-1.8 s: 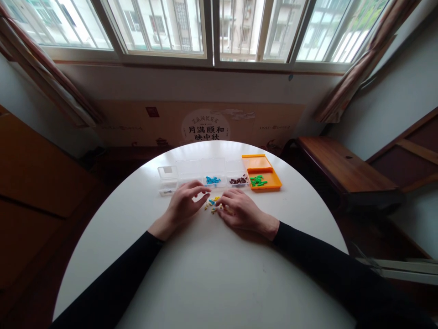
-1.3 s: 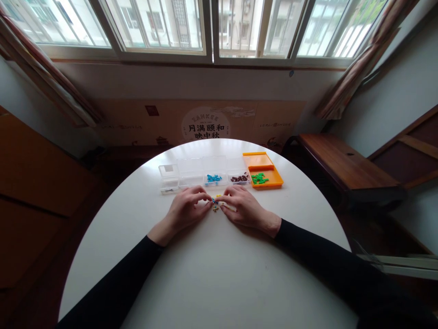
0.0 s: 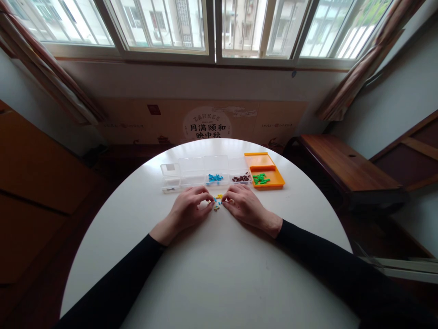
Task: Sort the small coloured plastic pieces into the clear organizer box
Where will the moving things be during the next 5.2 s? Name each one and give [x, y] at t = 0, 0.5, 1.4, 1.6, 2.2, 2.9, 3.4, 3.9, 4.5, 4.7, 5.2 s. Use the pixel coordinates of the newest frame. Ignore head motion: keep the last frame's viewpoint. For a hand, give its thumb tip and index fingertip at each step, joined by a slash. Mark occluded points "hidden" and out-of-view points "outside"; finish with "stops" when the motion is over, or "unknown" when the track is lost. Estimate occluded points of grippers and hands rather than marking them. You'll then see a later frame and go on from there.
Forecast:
small blue plastic piece: [214, 203] [219, 202] [217, 197] [217, 196] [217, 196] [216, 194] [216, 194] [216, 193] [213, 173] [214, 172] hidden
left hand: [212, 201]/[212, 203] [218, 203]/[217, 202] [216, 198]/[215, 199] [215, 197]/[215, 199] [214, 197]/[215, 198] [214, 195]/[214, 195] [214, 195]/[214, 195] [214, 195]/[214, 195] [212, 174]/[212, 175] [212, 172]/[213, 174] [212, 198]/[213, 198]
right hand: [223, 203]/[223, 203] [221, 201]/[222, 203] [224, 200]/[223, 202] [226, 200]/[222, 201] [229, 199]/[221, 198] [232, 203]/[228, 209] [228, 204]/[225, 206] [227, 205]/[224, 205] stops

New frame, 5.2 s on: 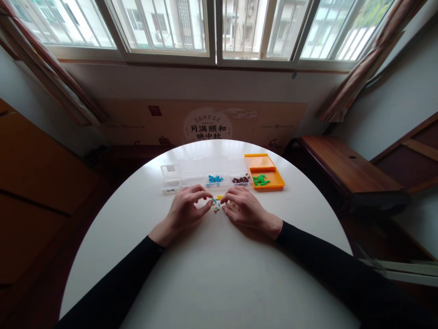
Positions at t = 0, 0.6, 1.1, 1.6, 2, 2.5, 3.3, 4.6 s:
left hand: [211, 200]/[212, 200] [211, 204]/[213, 205] [213, 206]/[215, 206] [215, 206]/[215, 206] [218, 207]/[217, 205] [216, 204]/[216, 204] [216, 203]/[216, 204] [209, 199]/[210, 202]

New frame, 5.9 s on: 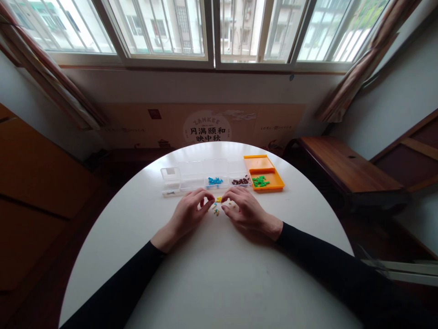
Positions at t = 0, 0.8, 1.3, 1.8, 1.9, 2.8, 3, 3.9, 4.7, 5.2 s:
small blue plastic piece: [214, 200] [219, 204] [218, 205] [216, 201] [215, 201] [212, 180] hidden hidden hidden hidden
left hand: [212, 201]/[212, 203] [217, 206]/[217, 206] [217, 205]/[217, 207] [214, 203]/[214, 204] [213, 202]/[214, 204] [210, 180]/[211, 180] [209, 190]/[210, 192] [209, 205]/[211, 207] [218, 204]/[217, 209] [217, 206]/[218, 208]

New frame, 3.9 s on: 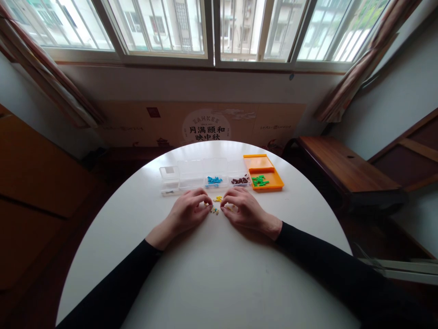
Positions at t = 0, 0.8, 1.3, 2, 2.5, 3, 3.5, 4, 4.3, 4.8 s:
small blue plastic piece: [211, 205] [218, 203] [218, 204] [215, 201] [214, 198] [212, 178] hidden hidden hidden hidden
left hand: [208, 205]/[210, 206] [218, 203]/[216, 209] [216, 205]/[217, 207] [214, 202]/[214, 203] [212, 200]/[213, 200] [212, 177]/[211, 179] [207, 194]/[208, 197] [211, 205]/[213, 204] [214, 211]/[215, 211] [214, 206]/[214, 207]

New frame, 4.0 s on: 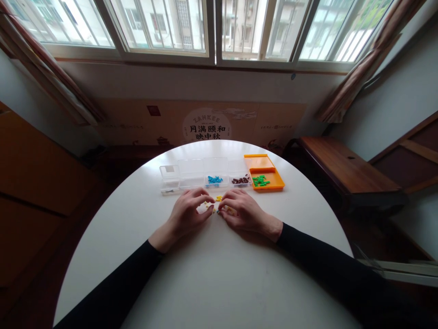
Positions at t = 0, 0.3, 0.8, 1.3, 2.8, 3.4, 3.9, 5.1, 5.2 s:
small blue plastic piece: hidden [218, 210] [218, 205] [219, 205] [213, 179] hidden hidden hidden hidden
left hand: [211, 205]/[214, 204] [214, 211]/[216, 211] [215, 206]/[215, 207] [216, 205]/[216, 206] [212, 178]/[211, 180] [208, 183]/[208, 186] [211, 189]/[211, 192] [207, 187]/[207, 188] [207, 196]/[206, 197]

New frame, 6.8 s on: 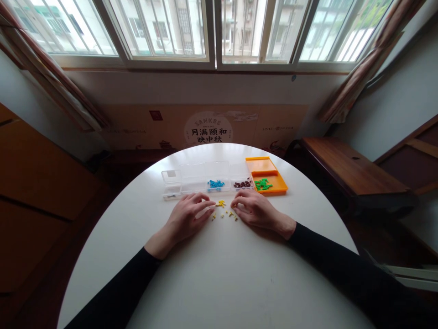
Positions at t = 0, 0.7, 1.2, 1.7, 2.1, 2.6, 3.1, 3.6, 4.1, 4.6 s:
tiny pale plastic piece: hidden hidden [211, 209] [212, 206] [212, 206] [210, 203] [197, 189] [198, 189] hidden hidden
left hand: [211, 209]/[216, 205] [209, 208]/[211, 211] [209, 209]/[210, 211] [209, 207]/[210, 209] [209, 207]/[211, 210] [208, 206]/[210, 206] [194, 190]/[194, 190] [194, 190]/[194, 191] [219, 211]/[216, 211] [223, 210]/[221, 211]
right hand: [235, 208]/[232, 210] [235, 208]/[233, 211] [233, 209]/[233, 211] [232, 209]/[232, 211] [233, 208]/[233, 211] [235, 207]/[234, 209] [236, 209]/[236, 211] [237, 208]/[236, 211] [232, 206]/[232, 208] [224, 210]/[228, 211]

